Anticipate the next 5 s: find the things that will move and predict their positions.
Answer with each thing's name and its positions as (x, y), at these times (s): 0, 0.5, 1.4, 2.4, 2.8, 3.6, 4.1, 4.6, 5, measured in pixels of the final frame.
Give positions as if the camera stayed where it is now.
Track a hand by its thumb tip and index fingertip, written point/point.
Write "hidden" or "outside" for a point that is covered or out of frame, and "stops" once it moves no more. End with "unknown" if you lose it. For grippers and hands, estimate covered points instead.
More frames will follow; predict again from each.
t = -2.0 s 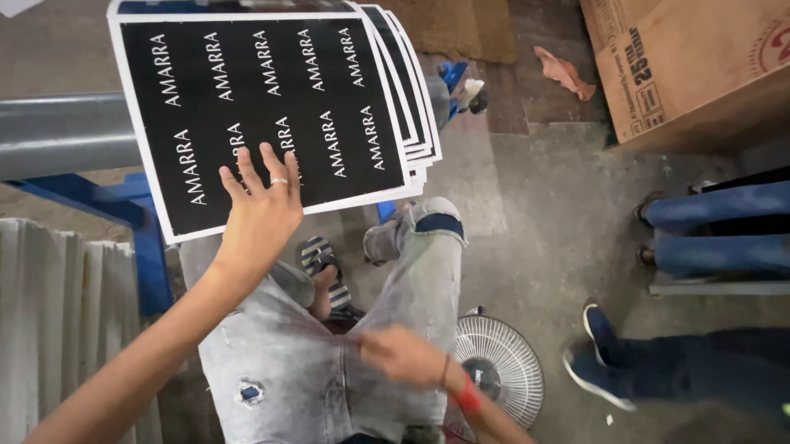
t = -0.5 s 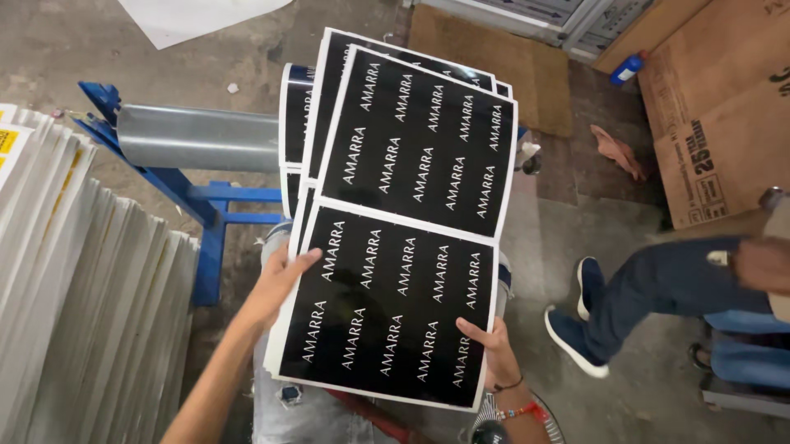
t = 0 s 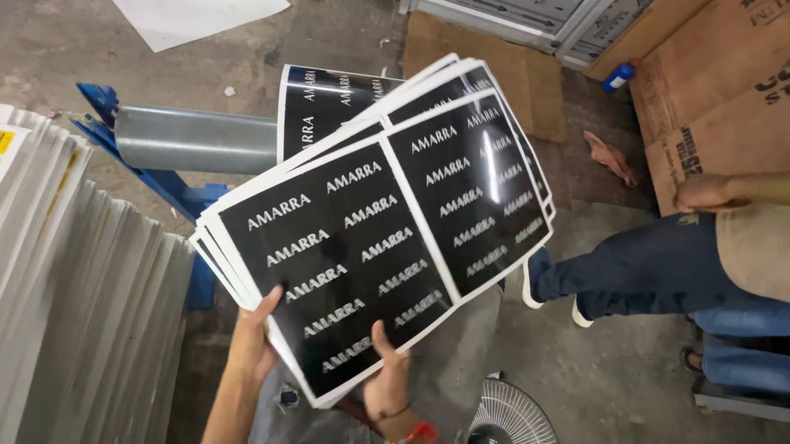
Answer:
long knife with red blade and wooden handle: (354, 409) (354, 409) (354, 409) (382, 442) outside outside (441, 375) (504, 367) (471, 370)
stack of black AMARRA label sheets: (389, 228) (367, 238) (408, 219) (360, 227) (355, 221) (351, 212) (358, 226) (349, 230) (359, 231)
left hand: (263, 292)/(275, 268) (229, 286)/(235, 270) (267, 262)/(258, 232) (324, 289)/(324, 282) (402, 338)/(399, 322) (383, 293)/(388, 297) (409, 318)/(407, 309) (403, 322)/(404, 312) (400, 323)/(404, 311)
right hand: (380, 324)/(376, 308) (513, 309)/(519, 305) (606, 256)/(616, 236) (319, 345)/(326, 335) (350, 442)/(367, 425) outside (450, 403)/(463, 381) (519, 390)/(524, 377) (492, 385)/(503, 365)

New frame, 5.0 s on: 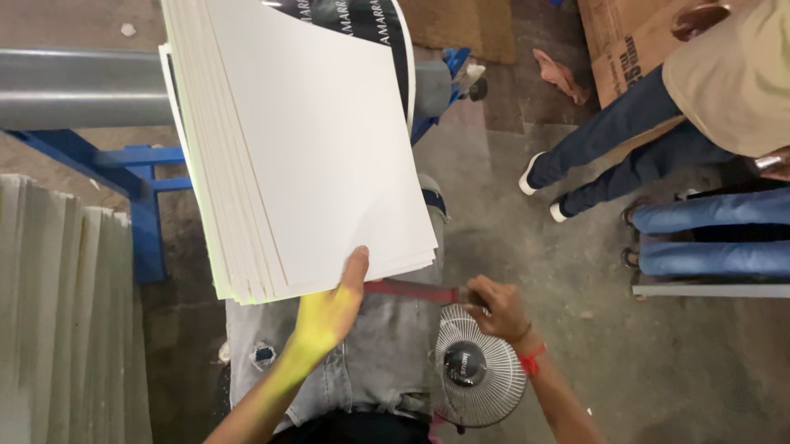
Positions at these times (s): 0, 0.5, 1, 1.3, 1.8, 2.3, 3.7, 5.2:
long knife with red blade and wooden handle: (438, 294) (430, 190) (435, 134) (507, 119) (354, 362) stops
stack of black AMARRA label sheets: (309, 160) (317, 165) (319, 168) (309, 170) (306, 135) (406, 178) (320, 166) (394, 163)
left hand: (362, 252)/(366, 241) (366, 267)/(371, 276) (353, 265)/(364, 281) (337, 271)/(343, 270) (326, 231)/(330, 231) (406, 302)/(400, 273) (281, 199)/(248, 158) (306, 228)/(271, 157)
right hand: (459, 305)/(468, 287) (430, 196)/(443, 199) (442, 151)/(457, 161) (511, 154)/(511, 156) (389, 375)/(382, 348) (490, 237)/(477, 218) (398, 191)/(408, 169) (429, 230)/(454, 197)

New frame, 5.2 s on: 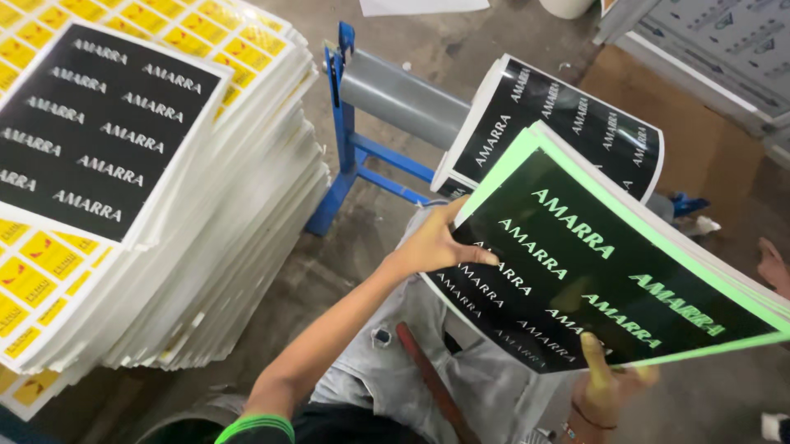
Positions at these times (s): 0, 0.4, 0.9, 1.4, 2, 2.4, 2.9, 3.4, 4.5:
stack of black AMARRA label sheets: (592, 259) (567, 276) (531, 280) (529, 291) (525, 263) (543, 256) (563, 245) (562, 268) (540, 282)
left hand: (495, 267)/(497, 203) (471, 288)/(481, 216) (475, 269)/(453, 244) (469, 278)/(458, 231) (468, 226)/(484, 197) (505, 240)/(509, 205) (517, 273)/(530, 228) (512, 225)/(518, 200) (470, 259)/(482, 197)
right hand: (583, 334)/(627, 319) (556, 358)/(581, 334) (543, 333)/(564, 334) (537, 350)/(560, 344) (577, 319)/(589, 311) (605, 291)/(645, 289) (537, 302)/(540, 299) (582, 332)/(604, 330) (625, 370)/(671, 349)

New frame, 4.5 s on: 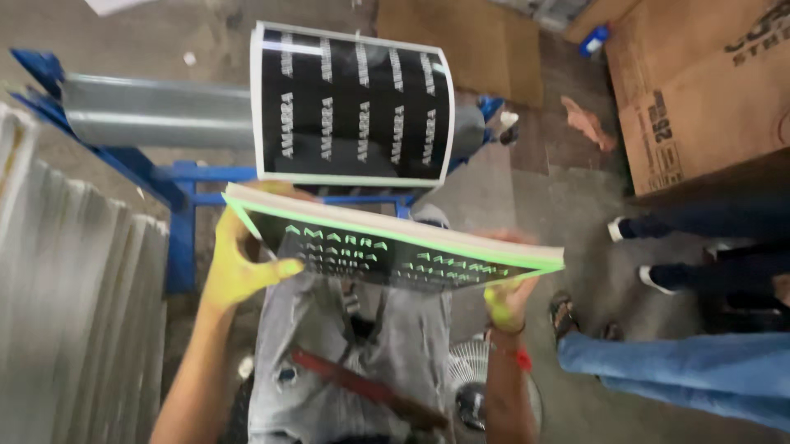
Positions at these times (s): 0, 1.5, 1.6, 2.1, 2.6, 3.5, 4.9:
long knife with red blade and wooden handle: (370, 390) (370, 390) (370, 390) (370, 390) (370, 390) (370, 390) (410, 351)
stack of black AMARRA label sheets: (389, 247) (356, 96) (314, 95) outside outside outside hidden
left hand: (303, 268)/(287, 198) (235, 285)/(226, 219) (221, 251)/(194, 217) outside outside outside (347, 136)/(333, 95)
right hand: (492, 279)/(519, 240) (357, 261)/(383, 229) (325, 266)/(344, 240) (296, 282)/(298, 276) (332, 283)/(334, 281) (334, 297)/(336, 294) (410, 363)/(410, 363)

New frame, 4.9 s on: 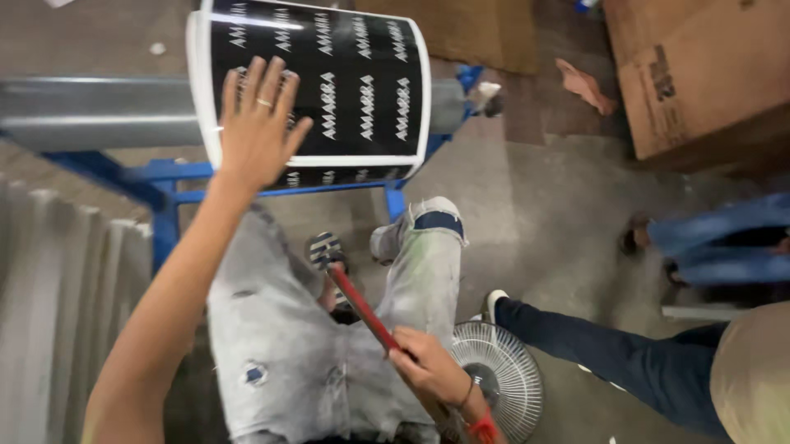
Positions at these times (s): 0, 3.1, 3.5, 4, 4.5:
long knife with red blade and wooden handle: (389, 342) (410, 166) (356, 207) (407, 179) (429, 181)
roll of black AMARRA labels: (315, 96) hidden (340, 115) (328, 120) (356, 132)
loose bunch of black AMARRA label sheets: hidden hidden (338, 75) (323, 31) (340, 66)
right hand: (389, 354)/(390, 354) (405, 176)/(393, 174) (392, 214)/(352, 215) (405, 190)/(395, 195) (428, 188)/(416, 190)

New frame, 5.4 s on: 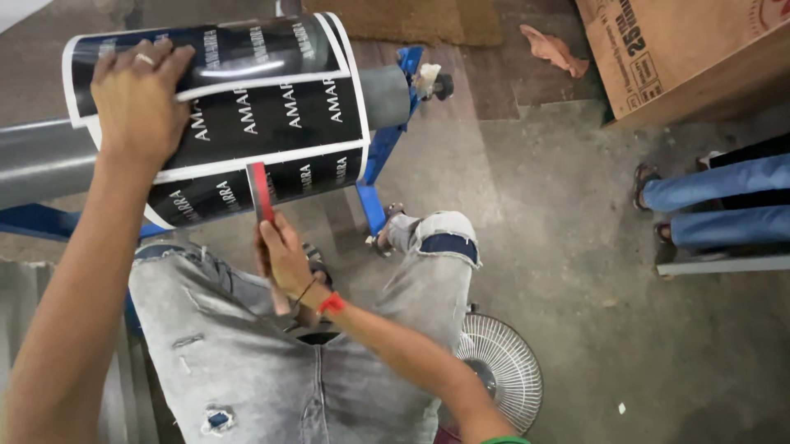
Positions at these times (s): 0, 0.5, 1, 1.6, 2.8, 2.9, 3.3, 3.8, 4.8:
long knife with red blade and wooden handle: (267, 220) (296, 200) (347, 176) (351, 181) (329, 185) (339, 179) (360, 181) (336, 174) (272, 213)
roll of black AMARRA labels: (253, 136) (246, 157) (235, 139) (253, 155) (231, 145) (235, 149) (248, 197) (244, 162) (239, 145)
loose bunch of black AMARRA label sheets: (204, 64) (198, 76) (163, 52) (187, 81) (150, 51) (170, 51) (179, 113) (191, 72) (155, 78)
left hand: (180, 103)/(185, 61) (161, 122)/(157, 68) (114, 85)/(132, 55) (130, 136)/(151, 86) (121, 78)/(141, 49) (120, 97)/(140, 64) (168, 184)/(167, 134) (160, 118)/(172, 69) (138, 133)/(120, 80)
right hand: (267, 223)/(263, 229) (295, 202)/(291, 216) (344, 177)/(334, 185) (351, 179)/(339, 183) (323, 190)/(320, 194) (335, 186)/(330, 189) (355, 176)/(350, 178) (325, 178)/(322, 180) (271, 228)/(271, 228)

